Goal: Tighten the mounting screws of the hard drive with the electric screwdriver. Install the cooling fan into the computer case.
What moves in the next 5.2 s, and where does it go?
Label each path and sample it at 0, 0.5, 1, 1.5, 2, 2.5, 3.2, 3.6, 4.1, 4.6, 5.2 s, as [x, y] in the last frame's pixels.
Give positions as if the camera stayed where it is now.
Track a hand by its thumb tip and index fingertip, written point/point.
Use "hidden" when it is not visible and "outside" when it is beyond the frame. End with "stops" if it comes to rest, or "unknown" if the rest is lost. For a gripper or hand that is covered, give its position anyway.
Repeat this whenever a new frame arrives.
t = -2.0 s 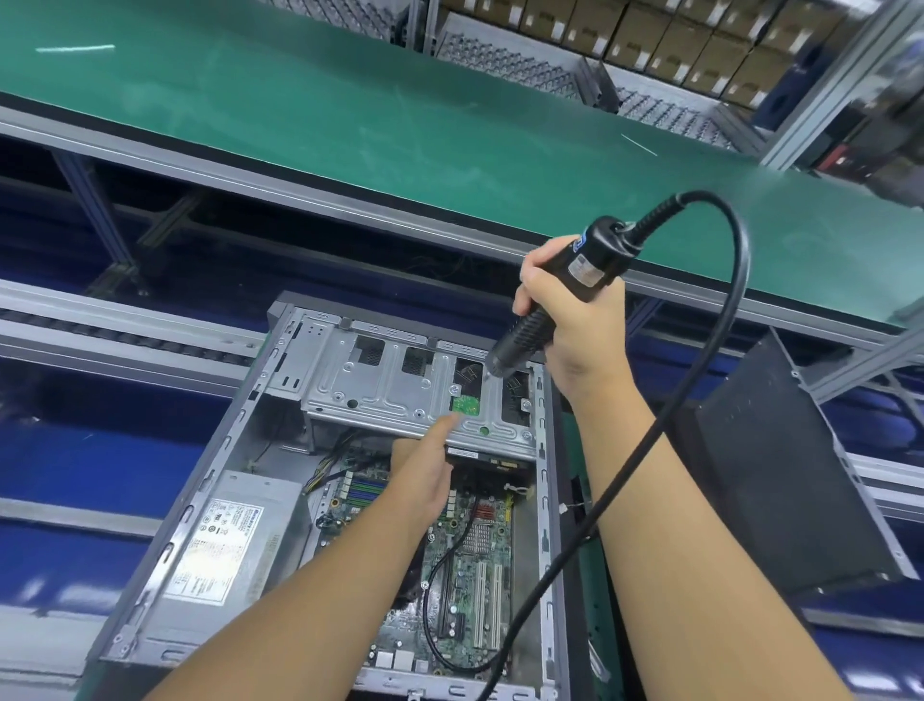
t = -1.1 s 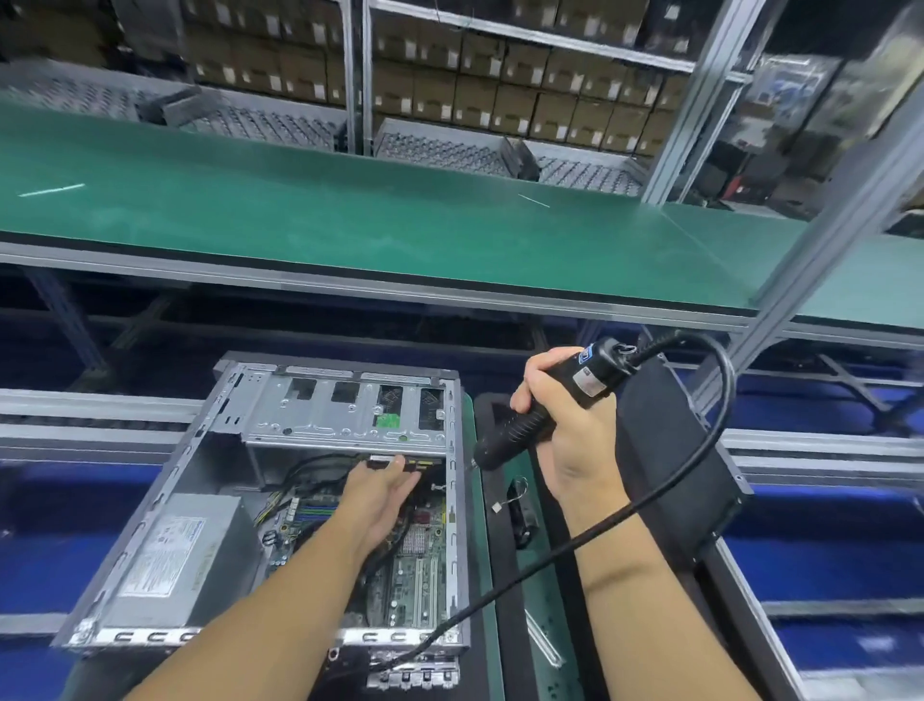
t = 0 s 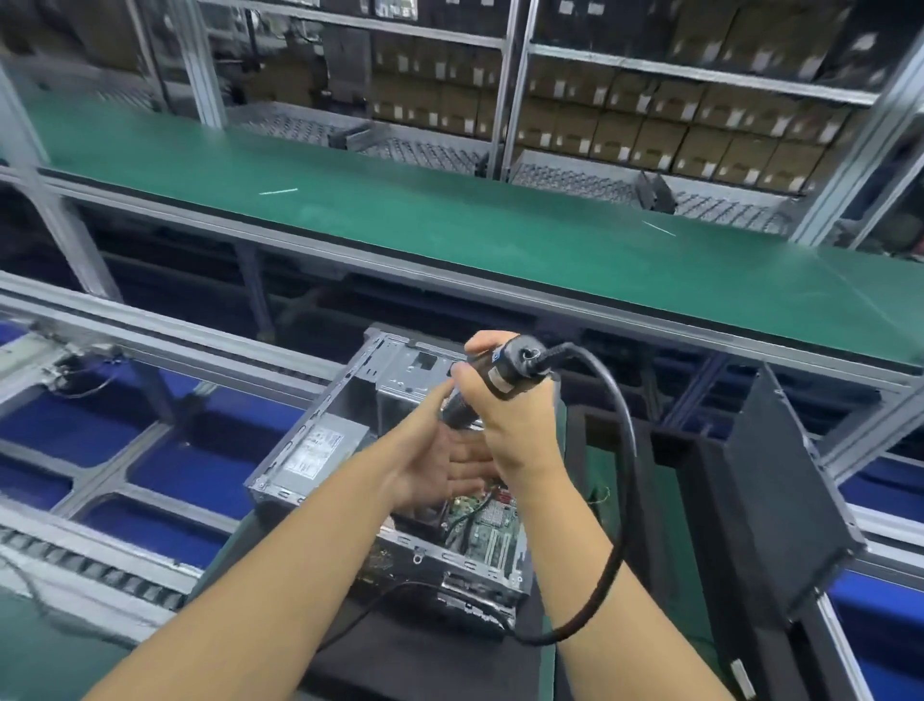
black electric screwdriver: [491, 382] [177, 477] outside outside outside hidden hidden hidden hidden hidden hidden
black square cooling fan: [598, 519] [598, 519] [598, 519] [598, 519] [598, 519] [598, 519] [598, 519] [598, 519] [599, 513] [631, 421] [499, 404]
left hand: [469, 377]/[500, 444] [224, 386]/[234, 425] outside outside/[34, 689] outside [149, 494]/[173, 477] [562, 457]/[589, 451] [609, 501]/[599, 489] [594, 484]/[588, 488] [602, 424]/[581, 418] [474, 414]/[490, 382]
right hand: [456, 370]/[468, 352] [216, 462]/[213, 416] outside outside outside [166, 557]/[161, 545] [590, 500]/[587, 479] [634, 519]/[639, 498] [584, 531]/[586, 520] [640, 451]/[652, 432] [503, 424]/[512, 407]

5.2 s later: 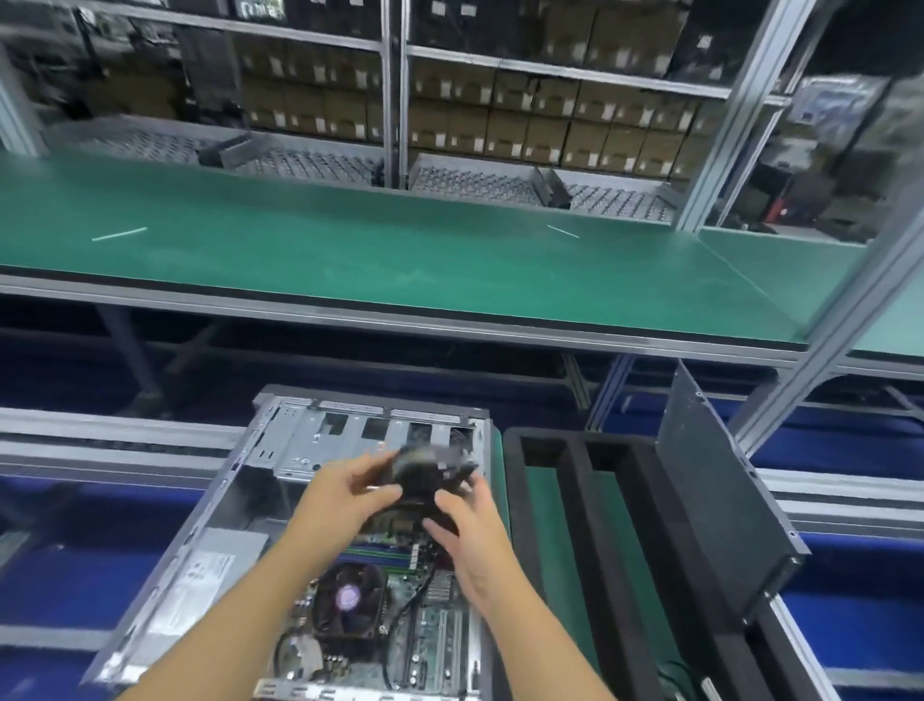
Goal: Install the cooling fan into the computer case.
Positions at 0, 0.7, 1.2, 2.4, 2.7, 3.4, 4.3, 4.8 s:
black square cooling fan: [426, 474] [367, 503] [337, 535] [346, 552] [352, 535] [359, 500] [322, 597] [311, 632]
left hand: [398, 495]/[411, 454] [345, 491]/[351, 467] [325, 517]/[341, 490] [326, 545]/[332, 514] [316, 557]/[330, 519] [300, 518]/[311, 495] [291, 579]/[311, 553] [276, 633]/[313, 591]
right hand: [435, 497]/[442, 471] [402, 518]/[387, 523] [384, 544]/[380, 584] [383, 572]/[380, 543] [394, 561]/[385, 533] [390, 491]/[381, 471] [364, 643]/[374, 643] [367, 656]/[372, 680]

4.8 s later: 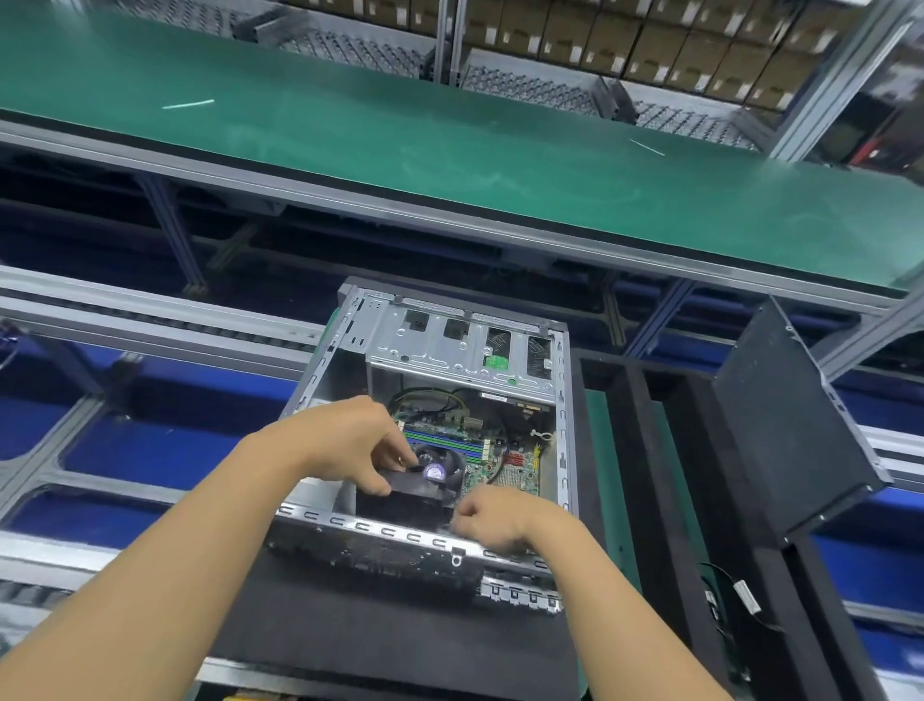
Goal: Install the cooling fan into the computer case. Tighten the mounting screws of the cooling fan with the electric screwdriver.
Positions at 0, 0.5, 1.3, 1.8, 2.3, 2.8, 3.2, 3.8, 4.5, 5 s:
black electric screwdriver: hidden hidden hidden hidden hidden outside outside outside outside [590, 649]
black square cooling fan: [411, 496] [414, 508] [417, 513] hidden hidden hidden hidden hidden hidden hidden
left hand: [388, 490]/[416, 462] [377, 511]/[400, 492] [370, 503]/[395, 504] [362, 503]/[402, 514] [381, 463]/[401, 444] [184, 475]/[256, 453] outside outside [25, 666]/[73, 631] [575, 542]/[610, 537]
right hand: [457, 521]/[462, 540] [470, 497]/[466, 497] [446, 500]/[445, 514] [426, 549]/[423, 516] [410, 507]/[423, 473] [171, 518]/[190, 459] [22, 674]/outside outside outside/[78, 658] [535, 637]/[544, 536]

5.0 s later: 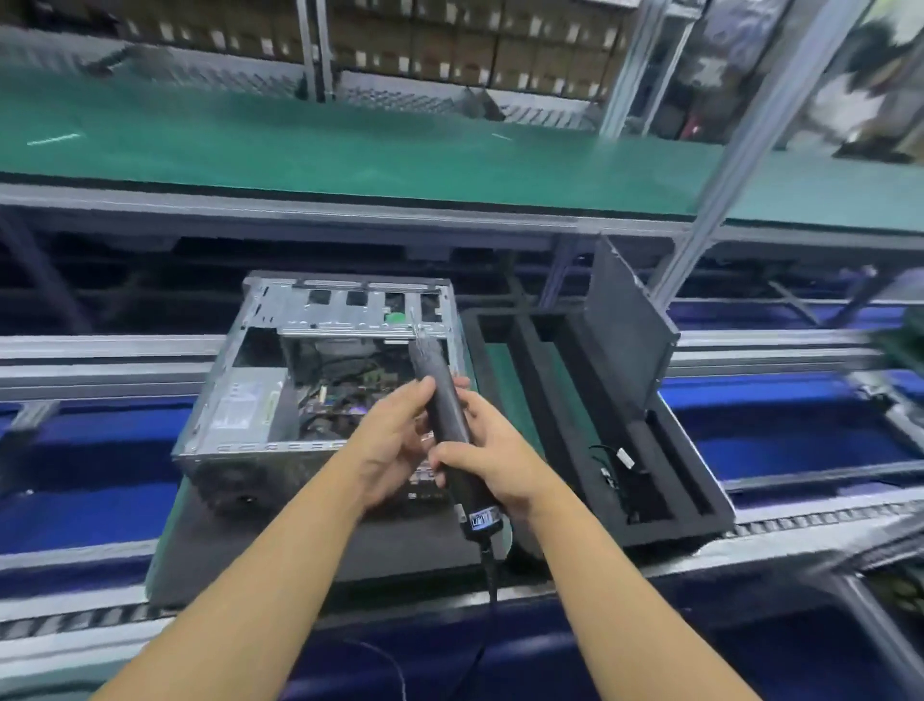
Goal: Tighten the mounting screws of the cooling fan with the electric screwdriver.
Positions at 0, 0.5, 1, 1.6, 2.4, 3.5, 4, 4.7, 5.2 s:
black electric screwdriver: [452, 434] [639, 428] [595, 463] stops
left hand: [436, 378]/[464, 376] [567, 436]/[573, 426] [530, 472]/[538, 472] [533, 490]/[539, 492] [531, 490]/[538, 487] [540, 508]/[543, 499] [529, 496]/[528, 519] [529, 465]/[531, 467] [542, 496]/[550, 495]
right hand: [429, 460]/[430, 401] [616, 437]/[617, 403] [573, 470]/[584, 437] [573, 470]/[581, 443] [577, 469]/[586, 443] stops

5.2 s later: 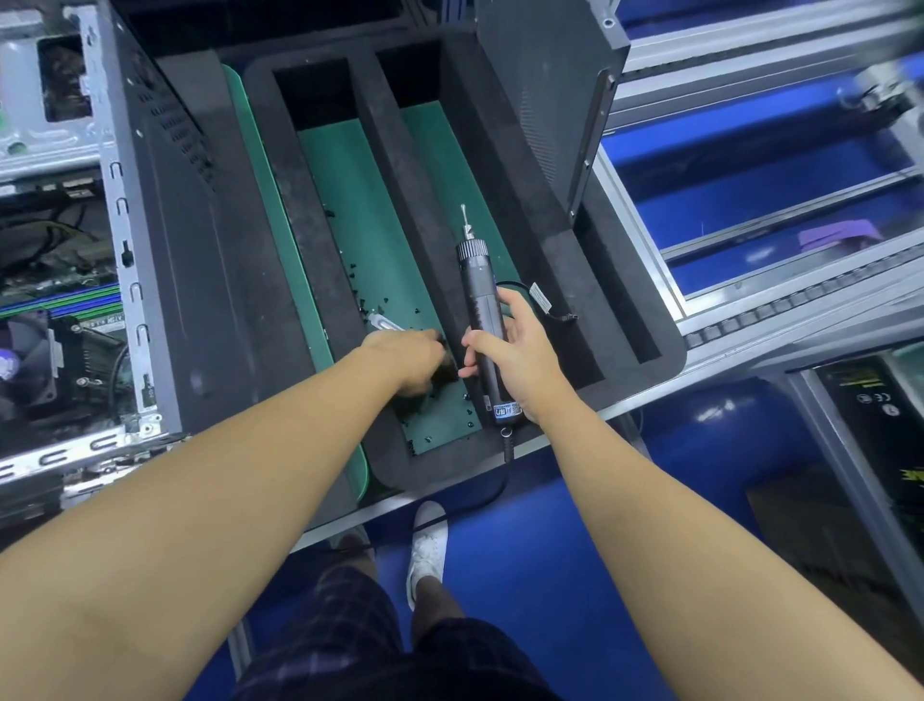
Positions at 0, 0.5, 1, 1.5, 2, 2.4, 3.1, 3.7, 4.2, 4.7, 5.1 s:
black electric screwdriver: [489, 330] [489, 330] [489, 329] [491, 329] [490, 329] [491, 328] [493, 329] [492, 328] [491, 330] [466, 338] [324, 291]
left hand: [425, 376]/[442, 364] [413, 405]/[420, 394] [416, 365]/[423, 363] [476, 420]/[465, 375] [448, 402]/[453, 406] [441, 387]/[442, 388] [420, 366]/[432, 362] [430, 392]/[438, 378] [426, 383]/[438, 373] [393, 264]/[389, 259] [62, 27]/[70, 37]
right hand: [470, 339]/[485, 295] [470, 338]/[485, 295] [472, 340]/[485, 296] [469, 337]/[482, 296] [469, 339]/[483, 297] [471, 339]/[487, 296] [470, 338]/[487, 295] [470, 336]/[483, 296] [471, 338]/[485, 295] [438, 345]/[459, 296] [298, 345]/[272, 204]

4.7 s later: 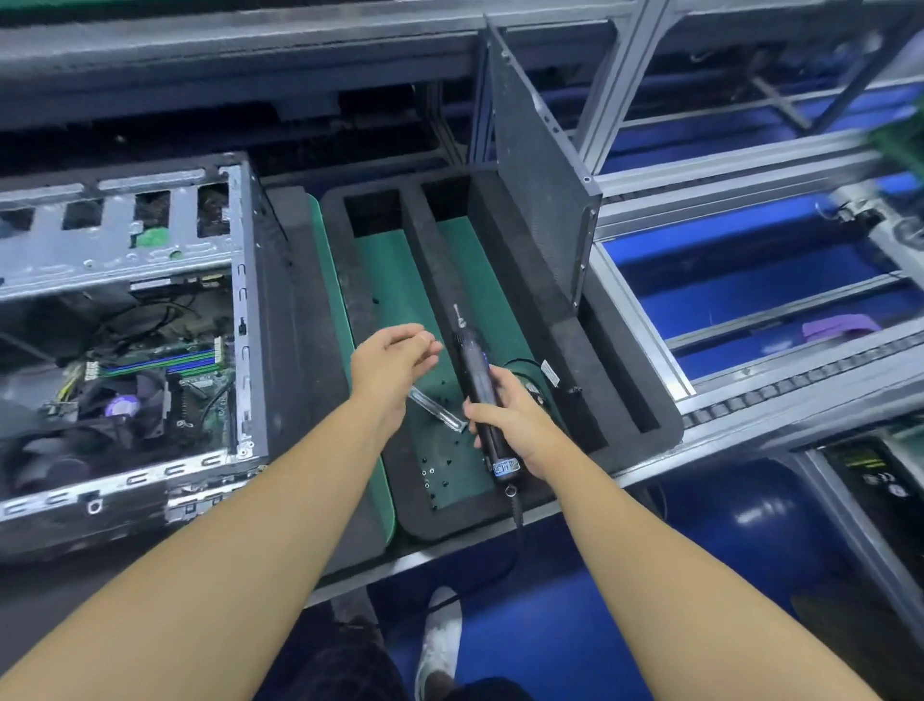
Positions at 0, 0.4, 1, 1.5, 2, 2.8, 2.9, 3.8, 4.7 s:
black electric screwdriver: [485, 403] [385, 353] outside outside outside [96, 665] [114, 655] outside outside
left hand: [428, 340]/[425, 337] [249, 195]/[251, 199] outside outside outside [84, 446]/[94, 391] [84, 451]/[105, 402] [60, 511]/[77, 474] [42, 514]/[65, 470]
right hand: [461, 408]/[480, 369] [364, 389]/[355, 295] outside outside outside outside/[88, 538] outside/[104, 532] outside/[66, 686] outside/[62, 664]

